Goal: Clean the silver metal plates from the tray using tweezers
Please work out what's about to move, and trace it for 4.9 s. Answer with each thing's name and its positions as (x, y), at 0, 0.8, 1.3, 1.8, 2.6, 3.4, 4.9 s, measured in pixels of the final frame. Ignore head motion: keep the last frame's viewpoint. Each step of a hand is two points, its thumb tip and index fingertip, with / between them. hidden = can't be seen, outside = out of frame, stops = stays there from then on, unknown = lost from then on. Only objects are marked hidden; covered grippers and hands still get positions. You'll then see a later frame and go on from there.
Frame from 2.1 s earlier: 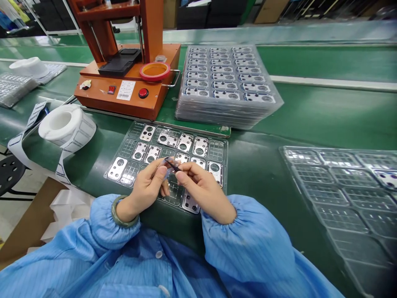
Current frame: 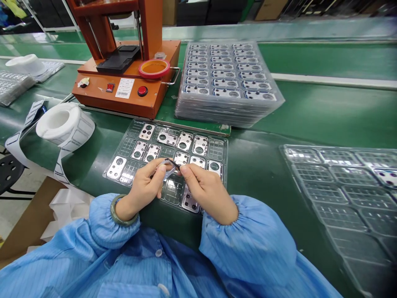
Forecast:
black tweezers: (177, 166) (182, 171) (181, 170) (181, 172) (182, 169) (177, 166) (186, 162)
silver metal plate: (169, 169) (168, 170) (168, 171) (169, 172) (169, 170) (170, 171) (174, 191)
left hand: (165, 166)/(171, 162) (167, 165)/(172, 163) (167, 165)/(174, 165) (168, 165)/(174, 166) (167, 164)/(173, 164) (168, 165)/(174, 165) (171, 193)/(175, 183)
right hand: (182, 167)/(177, 177) (177, 171)/(177, 172) (177, 171)/(180, 179) (172, 175)/(178, 178) (178, 169)/(179, 172) (181, 166)/(182, 179) (190, 159)/(190, 175)

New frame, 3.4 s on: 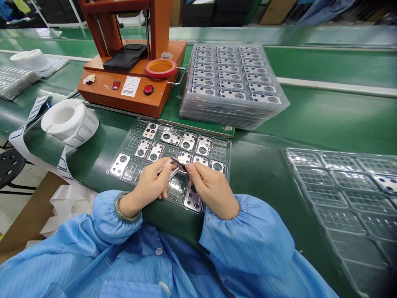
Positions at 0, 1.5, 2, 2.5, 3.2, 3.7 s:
black tweezers: (182, 166) (191, 162) (170, 183) (163, 199) (171, 193) (168, 197)
silver metal plate: (174, 170) (177, 189) (179, 182) stops
left hand: (172, 164)/(178, 165) (175, 191)/(179, 182) (162, 183)/(165, 180) (152, 198)/(149, 203) (114, 195)/(109, 207) (74, 189)/(74, 201)
right hand: (186, 166)/(186, 178) (195, 159)/(193, 174) (174, 182)/(176, 190) (158, 201)/(163, 201) (161, 205)/(165, 205) (161, 201)/(164, 199)

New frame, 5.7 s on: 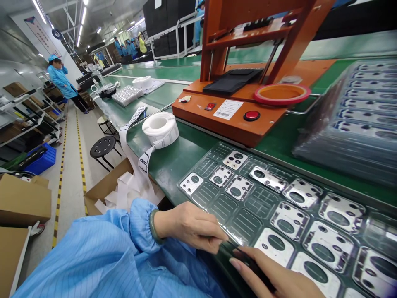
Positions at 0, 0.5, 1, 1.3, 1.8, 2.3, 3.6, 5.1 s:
black tweezers: hidden (250, 264) (261, 262) (262, 264) (262, 265) (258, 263) (352, 255) (354, 251)
silver metal plate: (221, 176) (221, 176) (221, 176) (221, 176) (221, 176) (221, 176) (283, 227) (289, 228)
left hand: (219, 240)/(224, 243) (160, 177)/(162, 183) (136, 181)/(132, 188) (164, 175)/(162, 171) (215, 175)/(209, 177) (215, 175)/(210, 174) (236, 191)/(232, 190) unknown

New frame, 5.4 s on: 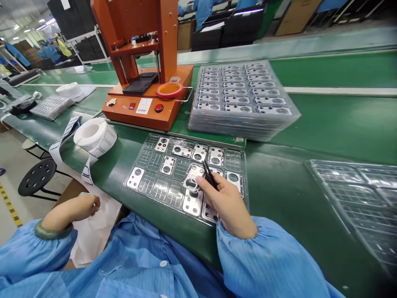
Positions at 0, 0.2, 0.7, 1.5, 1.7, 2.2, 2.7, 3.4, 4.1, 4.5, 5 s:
black tweezers: (209, 175) (212, 173) (220, 172) (214, 177) (214, 178) (213, 178) (202, 185) (196, 187) (191, 182) (200, 186) (206, 183)
silver metal plate: (194, 178) (194, 176) (196, 175) (191, 175) (191, 175) (192, 173) (183, 166) (183, 167) (181, 165) (182, 163) (183, 161)
left hand: (98, 207)/(96, 210) (137, 186)/(135, 189) (208, 166)/(202, 172) (199, 167)/(200, 170) (199, 166)/(201, 166) (196, 163)/(200, 167) (180, 152)/(189, 146) (182, 152)/(192, 149) (178, 151)/(187, 148) (180, 149)/(184, 144) (183, 149)/(184, 143)
right hand: (196, 176)/(199, 182) (197, 174)/(199, 179) (210, 171)/(203, 178) (208, 177)/(208, 173) (209, 177)/(208, 174) (208, 177)/(209, 172) (196, 187)/(194, 181) (194, 186)/(191, 182) (193, 186)/(188, 184) (194, 184)/(193, 184) (200, 182)/(201, 180)

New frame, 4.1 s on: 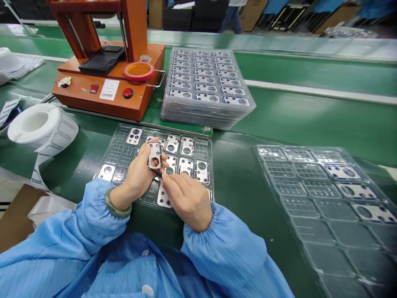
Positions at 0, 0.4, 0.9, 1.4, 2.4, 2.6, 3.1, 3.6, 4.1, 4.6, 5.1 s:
black tweezers: (164, 175) (172, 179) (178, 175) (175, 179) (165, 180) (169, 183) (172, 184) (166, 179) (170, 189) (171, 191) (169, 182)
right hand: (166, 179)/(161, 178) (167, 177)/(166, 178) (173, 175)/(174, 172) (169, 180)/(169, 175) (167, 181)/(166, 182) (168, 181)/(167, 183) (164, 183)/(167, 184) (162, 182)/(167, 185) (165, 179)/(167, 188) (166, 174)/(158, 190) (159, 183)/(160, 187)

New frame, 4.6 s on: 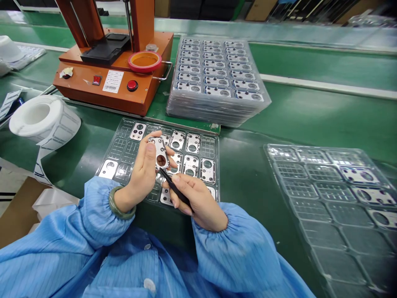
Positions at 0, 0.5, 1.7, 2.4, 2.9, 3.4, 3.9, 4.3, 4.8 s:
black tweezers: (176, 190) (174, 180) (179, 176) (176, 177) (172, 171) (172, 171) (180, 176) stops
right hand: (172, 173)/(163, 188) (164, 182)/(164, 185) (168, 178)/(171, 185) (168, 180)/(165, 182) (174, 173)/(167, 186) (174, 174)/(170, 180) (170, 178)/(175, 177) (171, 177)/(175, 176) (172, 176)/(173, 186)

